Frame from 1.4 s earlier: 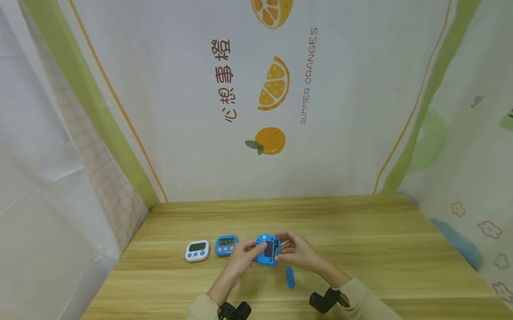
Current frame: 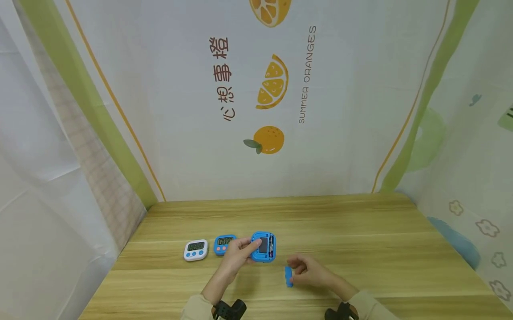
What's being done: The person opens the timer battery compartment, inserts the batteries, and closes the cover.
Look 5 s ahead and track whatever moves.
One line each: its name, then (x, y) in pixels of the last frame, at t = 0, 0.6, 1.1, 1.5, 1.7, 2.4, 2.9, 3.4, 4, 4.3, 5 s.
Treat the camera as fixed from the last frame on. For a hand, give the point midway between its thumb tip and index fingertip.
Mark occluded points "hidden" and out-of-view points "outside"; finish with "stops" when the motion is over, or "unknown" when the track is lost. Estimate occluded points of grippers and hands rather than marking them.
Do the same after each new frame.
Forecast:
blue battery cover: (289, 276) (288, 277) (288, 277) (288, 276) (288, 275) (292, 273) (288, 256) (280, 250) (277, 250) stops
right hand: (285, 271) (283, 278) (282, 277) (283, 278) (282, 277) (285, 266) (284, 248) (277, 242) (273, 242) stops

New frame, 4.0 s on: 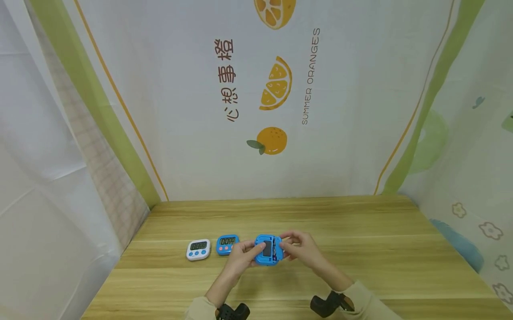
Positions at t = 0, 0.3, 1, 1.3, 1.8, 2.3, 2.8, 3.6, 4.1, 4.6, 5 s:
right hand: (276, 242) (276, 242) (274, 243) (275, 243) (275, 248) (275, 246) (273, 250) (276, 250) (276, 246) (271, 249) (263, 243)

